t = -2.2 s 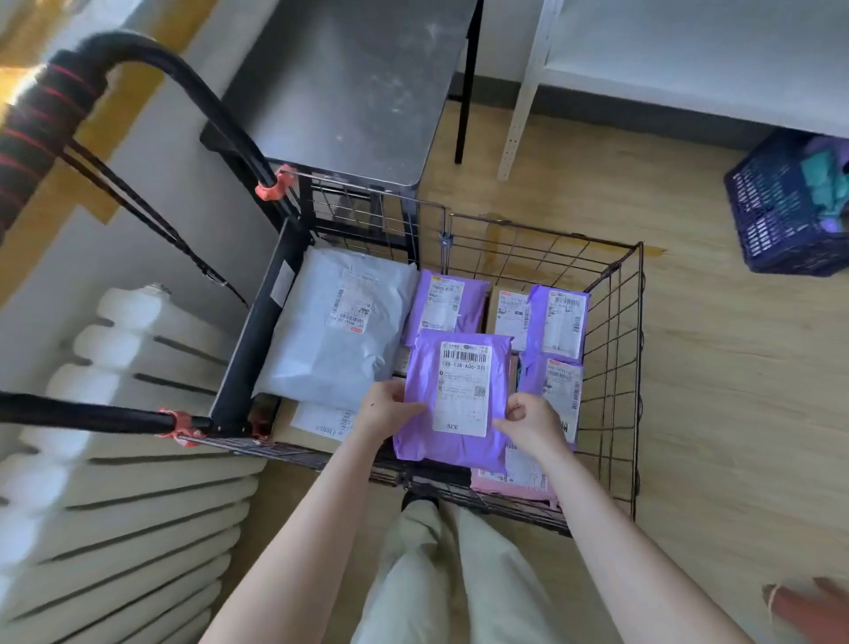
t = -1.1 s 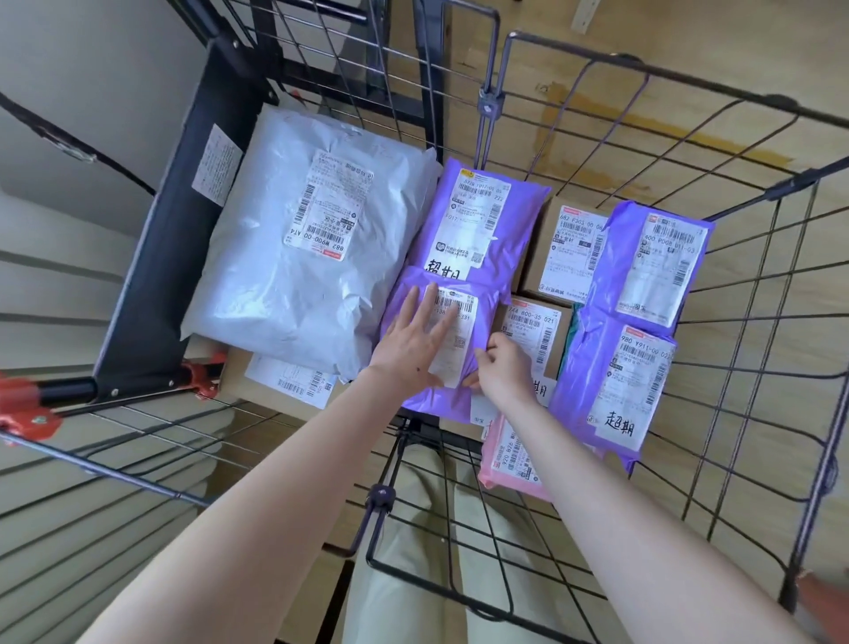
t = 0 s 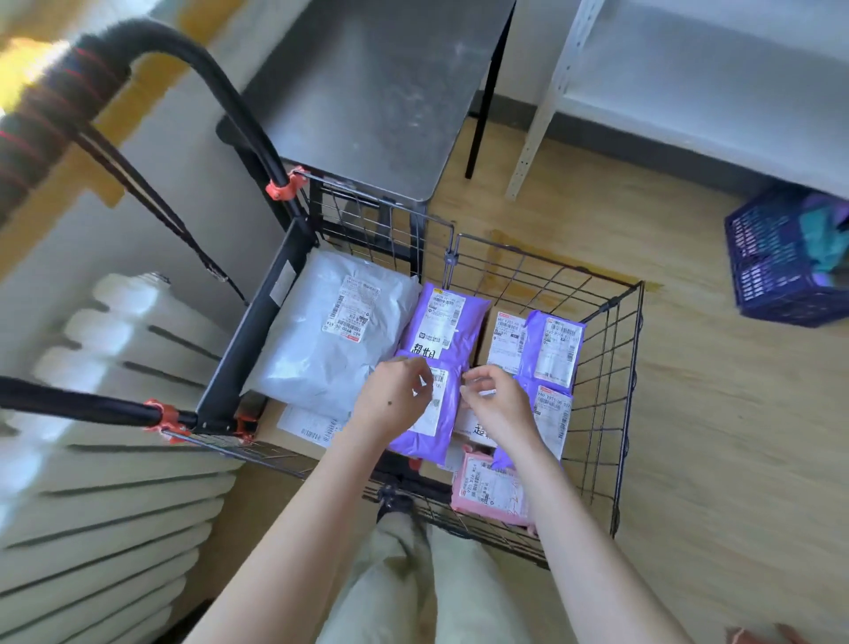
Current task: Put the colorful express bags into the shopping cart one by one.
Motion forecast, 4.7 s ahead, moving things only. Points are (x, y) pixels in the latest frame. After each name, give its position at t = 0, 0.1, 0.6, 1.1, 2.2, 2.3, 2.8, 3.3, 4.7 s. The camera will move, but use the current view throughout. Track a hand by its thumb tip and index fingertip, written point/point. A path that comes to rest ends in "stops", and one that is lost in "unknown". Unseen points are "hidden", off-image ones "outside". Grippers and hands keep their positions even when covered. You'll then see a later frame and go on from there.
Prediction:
left hand: (421, 383)/(427, 383) (415, 376)/(420, 380) (353, 469)/(358, 483) outside unknown
right hand: (466, 389)/(464, 378) (467, 385)/(462, 376) (406, 471)/(392, 465) outside unknown

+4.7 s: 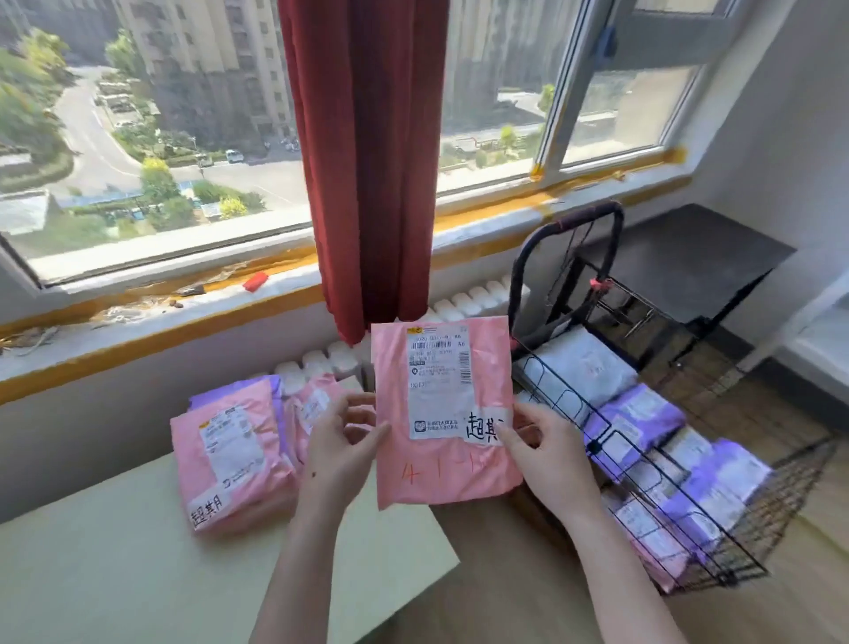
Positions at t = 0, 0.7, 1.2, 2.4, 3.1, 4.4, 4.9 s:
pink express bag with orange writing: (443, 409) (649, 426) (663, 376) (705, 438) (685, 440) (706, 423) (706, 423)
left hand: (385, 428)/(379, 408) (604, 416)/(607, 406) (614, 353)/(621, 346) (679, 415)/(685, 419) (650, 425)/(655, 430) (754, 337)/(762, 337) (736, 303)/(746, 303)
right hand: (494, 426)/(491, 405) (721, 457)/(722, 444) (713, 399)/(721, 397) (729, 467)/(733, 454) (704, 470)/(709, 450) (783, 366)/(780, 358) (780, 323)/(772, 317)

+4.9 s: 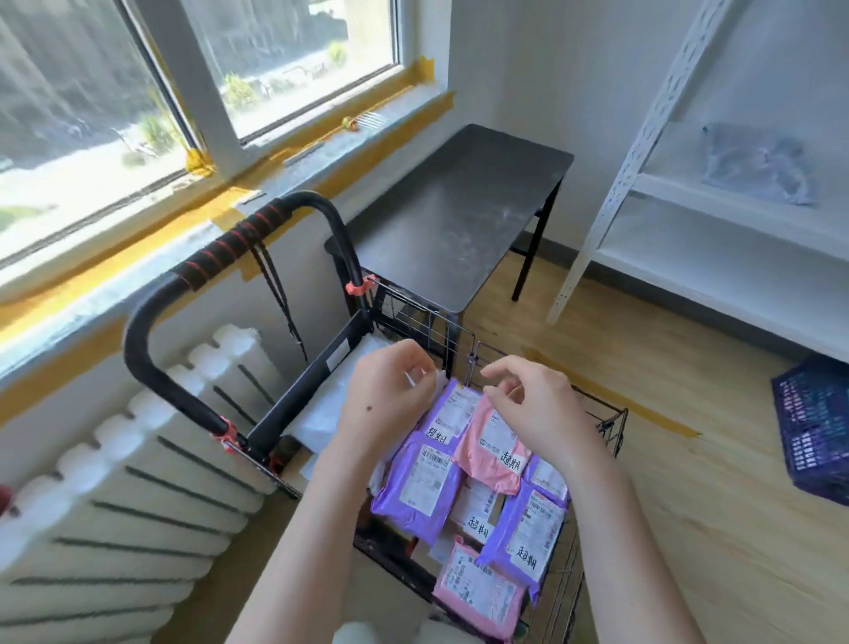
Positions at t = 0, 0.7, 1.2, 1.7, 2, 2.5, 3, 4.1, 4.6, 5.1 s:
left hand: (423, 376)/(430, 378) (221, 557)/(228, 563) outside unknown
right hand: (488, 385)/(481, 373) (294, 546)/(290, 522) outside outside outside outside outside outside outside outside

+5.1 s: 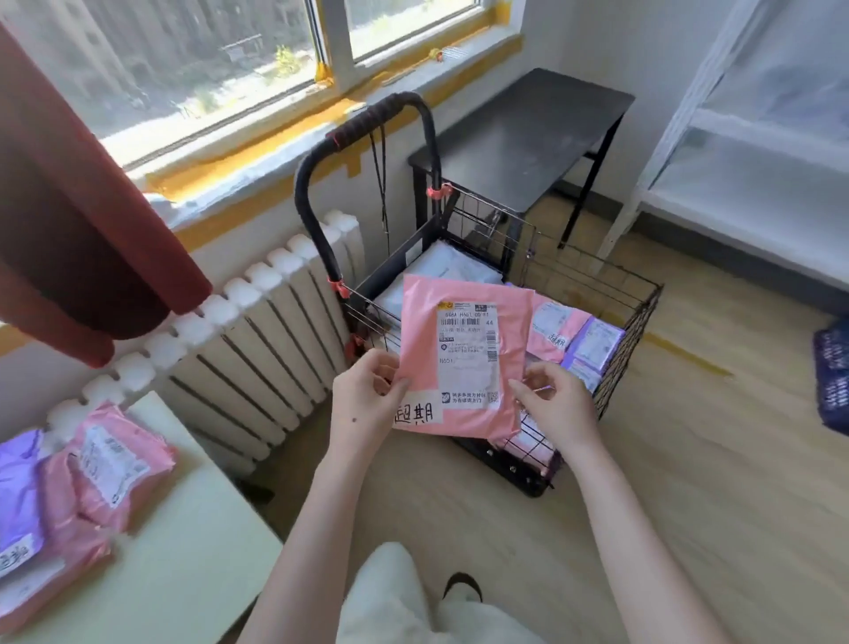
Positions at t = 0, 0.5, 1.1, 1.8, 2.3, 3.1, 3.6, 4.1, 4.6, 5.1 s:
flat pink express bag: (462, 356) (530, 317) (521, 352) stops
left hand: (402, 380)/(400, 371) (479, 306)/(479, 309) (482, 337)/(488, 340) (495, 346)/(494, 345) (496, 321)/(499, 321) (423, 303)/(430, 301) (284, 356)/(288, 354) (14, 570)/(4, 579) outside (8, 578)/outside
right hand: (509, 381)/(518, 382) (563, 343)/(571, 340) (539, 365)/(543, 364) (535, 377)/(547, 381) (544, 342)/(543, 339) (468, 302)/(472, 308) (328, 334)/(331, 341) (108, 494)/(104, 504) outside (83, 511)/(60, 511)

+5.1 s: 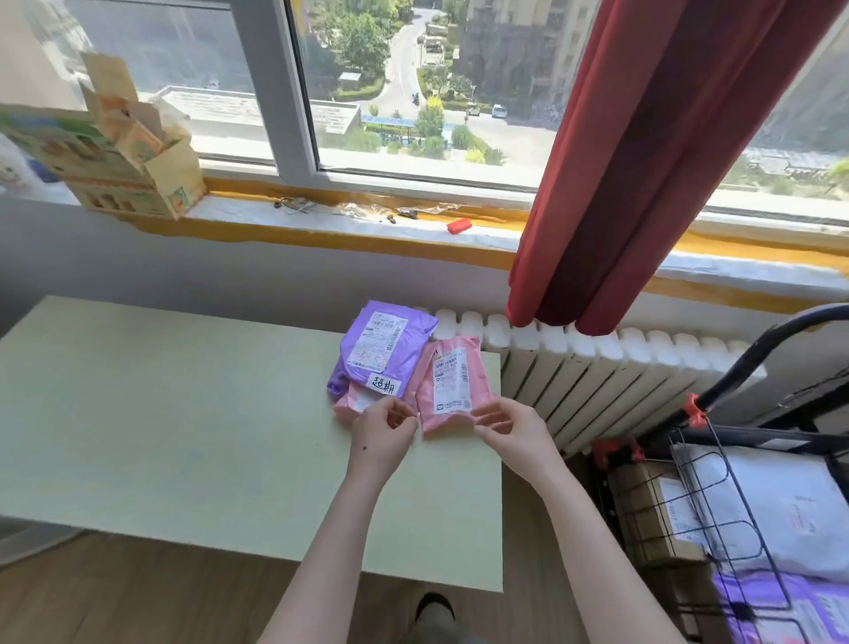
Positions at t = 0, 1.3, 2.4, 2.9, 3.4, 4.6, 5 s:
small pink express bag: (452, 382) (464, 402) (536, 398) (673, 499) outside outside outside
left hand: (416, 423)/(417, 423) (453, 421)/(463, 413) (491, 385)/(489, 332) (624, 453)/(635, 423) (846, 591)/outside outside outside
right hand: (476, 429)/(470, 418) (496, 431)/(495, 433) (562, 432)/(553, 431) (712, 573)/(720, 560) outside outside outside

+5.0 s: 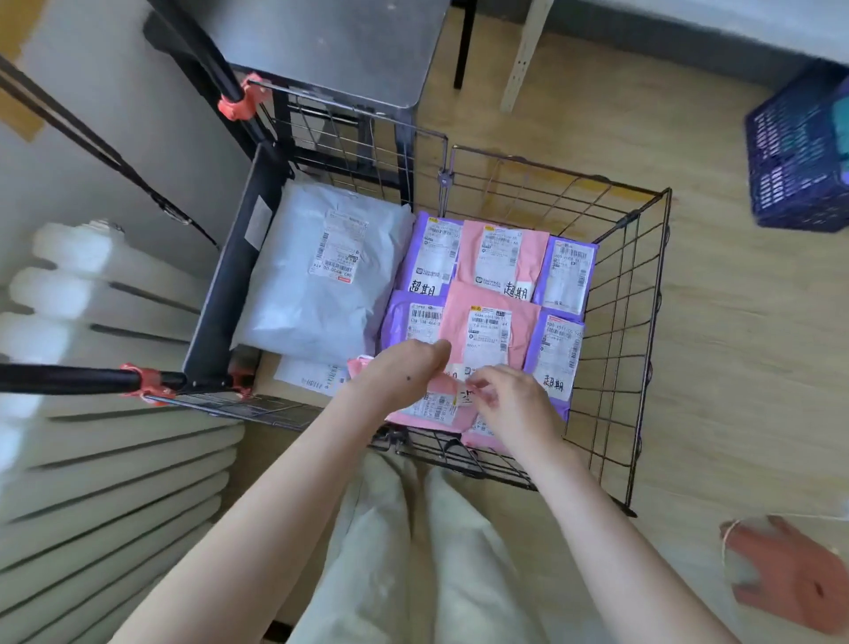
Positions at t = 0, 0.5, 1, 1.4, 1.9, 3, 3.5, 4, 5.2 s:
small pink express bag: (427, 401) (441, 417) (441, 419) (408, 410) stops
left hand: (428, 365)/(430, 366) (424, 396)/(429, 399) (423, 390)/(426, 389) (404, 373)/(404, 377) (421, 378)/(427, 383) unknown
right hand: (472, 397)/(468, 387) (472, 415)/(455, 413) (464, 410)/(461, 412) (440, 406)/(445, 408) (480, 398)/(468, 382) outside unknown

